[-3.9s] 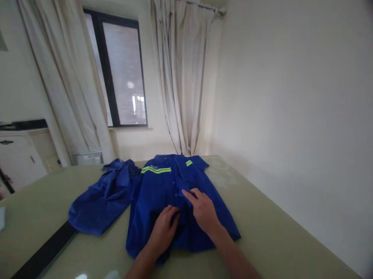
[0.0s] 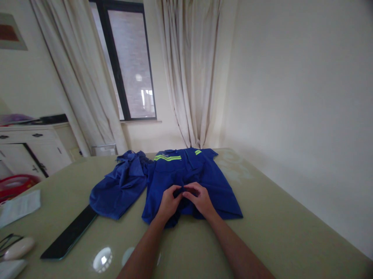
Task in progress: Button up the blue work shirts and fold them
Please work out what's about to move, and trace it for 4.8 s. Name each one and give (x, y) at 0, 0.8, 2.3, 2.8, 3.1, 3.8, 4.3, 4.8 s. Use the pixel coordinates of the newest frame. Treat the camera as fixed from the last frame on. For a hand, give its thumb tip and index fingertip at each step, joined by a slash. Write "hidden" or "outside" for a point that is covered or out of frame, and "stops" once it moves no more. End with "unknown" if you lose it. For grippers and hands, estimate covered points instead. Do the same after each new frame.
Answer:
left hand: (183, 192)/(184, 189) (182, 191)/(184, 189) (183, 189)/(184, 189) (183, 189)/(184, 189) (183, 190)/(185, 189) (183, 189)/(184, 193) (186, 193)/(183, 195) (171, 218)/(176, 199)
right hand: (184, 193)/(184, 188) (187, 189)/(182, 187) (187, 188)/(183, 188) (188, 188)/(185, 189) (188, 189)/(186, 189) (187, 191)/(185, 191) (187, 192)/(185, 192) (198, 202)/(197, 194)

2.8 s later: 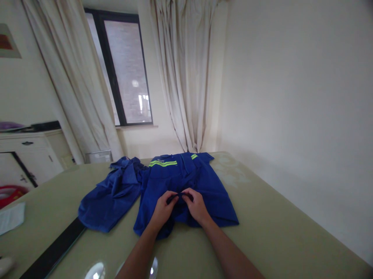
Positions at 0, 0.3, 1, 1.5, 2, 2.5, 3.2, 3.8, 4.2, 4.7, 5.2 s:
blue work shirt with neon reflective stripes: (181, 181) (181, 180) (181, 181) (181, 181) (181, 186) (182, 195) (184, 196) (184, 198) (184, 198) (184, 199) (185, 205)
left hand: (178, 196)/(179, 196) (178, 197)/(180, 196) (178, 196)/(179, 201) (181, 200)/(179, 202) (166, 228)/(171, 207) (124, 278)/(147, 255) (184, 213)/(186, 215) (188, 214)/(193, 217) (189, 218)/(190, 219) (194, 243)/(197, 248) (189, 222)/(189, 234)
right hand: (183, 195)/(180, 196) (183, 196)/(182, 196) (182, 198)/(180, 198) (182, 199)/(180, 199) (193, 209)/(192, 201) (228, 232)/(225, 236) (192, 206)/(194, 212) (190, 205)/(191, 210) (190, 205)/(191, 212) (195, 197)/(195, 203) (188, 212)/(194, 213)

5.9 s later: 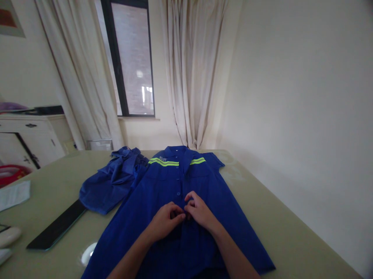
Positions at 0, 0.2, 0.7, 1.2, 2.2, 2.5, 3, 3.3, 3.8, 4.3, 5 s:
left hand: (184, 215)/(184, 217) (183, 216)/(183, 217) (182, 216)/(182, 218) (182, 211)/(182, 211) (178, 210)/(180, 208) (175, 220)/(178, 218) (176, 208)/(180, 211) (175, 207)/(179, 210) (175, 205)/(179, 205) (175, 205)/(178, 208) (177, 204)/(177, 208)
right hand: (186, 208)/(185, 201) (185, 208)/(184, 203) (187, 208)/(183, 207) (193, 206)/(188, 211) (186, 211)/(186, 213) (183, 210)/(183, 210) (185, 212)/(182, 211) (182, 209)/(180, 212) (181, 209)/(179, 209) stops

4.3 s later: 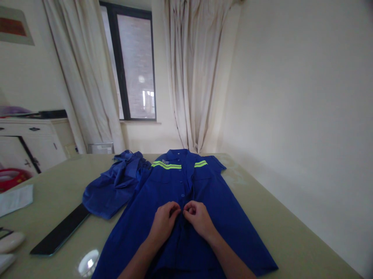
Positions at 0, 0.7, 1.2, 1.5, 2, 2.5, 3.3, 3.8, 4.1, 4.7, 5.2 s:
blue work shirt with neon reflective stripes: (184, 198) (184, 198) (184, 198) (184, 198) (185, 200) (187, 207) stops
left hand: (179, 209)/(182, 212) (181, 208)/(181, 212) (179, 213)/(183, 212) (183, 214)/(183, 216) (185, 229)/(190, 225) (183, 210)/(186, 210) (185, 206)/(185, 207) (185, 203)/(188, 206) (185, 203)/(188, 204) (184, 202)/(189, 204) (188, 200)/(189, 202)
right hand: (184, 212)/(183, 212) (185, 209)/(183, 210) (184, 211)/(183, 212) (189, 209)/(183, 213) (188, 201)/(189, 206) (195, 204)/(194, 207) (192, 204)/(189, 204) (192, 204)/(188, 204) (193, 206)/(189, 208) (191, 203)/(188, 205) (191, 203)/(191, 202)

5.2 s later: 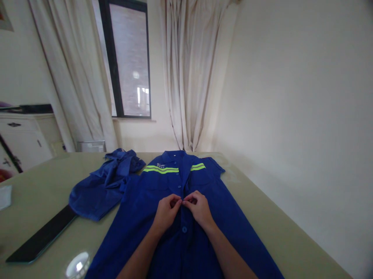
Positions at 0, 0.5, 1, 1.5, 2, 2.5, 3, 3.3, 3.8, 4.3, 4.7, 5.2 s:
blue work shirt with neon reflective stripes: (182, 204) (182, 204) (182, 204) (182, 205) (182, 227) stops
left hand: (182, 199)/(183, 201) (182, 200)/(183, 204) (179, 205)/(179, 207) (175, 203)/(180, 193) (180, 235)/(181, 216) (180, 209)/(182, 210) (178, 205)/(181, 207) (178, 205)/(182, 207) (180, 202)/(182, 206) stops

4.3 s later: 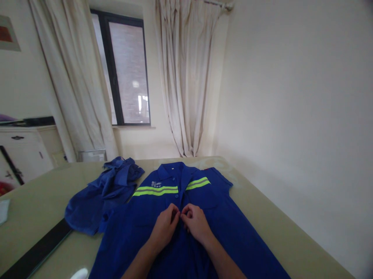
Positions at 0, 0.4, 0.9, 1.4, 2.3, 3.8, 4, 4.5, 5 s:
blue work shirt with neon reflective stripes: (182, 237) (182, 237) (181, 238) (181, 238) (183, 238) (181, 252) (181, 252) (180, 256) (182, 253)
left hand: (179, 211)/(180, 216) (179, 212)/(179, 215) (180, 211)/(180, 216) (179, 212)/(180, 216) (177, 216)/(184, 211) (175, 211)/(174, 209) (174, 217)/(174, 217) (174, 214)/(176, 215) (173, 214)/(181, 209)
right hand: (182, 215)/(181, 216) (183, 210)/(183, 215) (182, 213)/(181, 214) (183, 216)/(181, 216) (183, 211)/(182, 214) (182, 211)/(180, 207) (180, 217)/(179, 217) (181, 217)/(177, 217) (180, 213)/(177, 213)

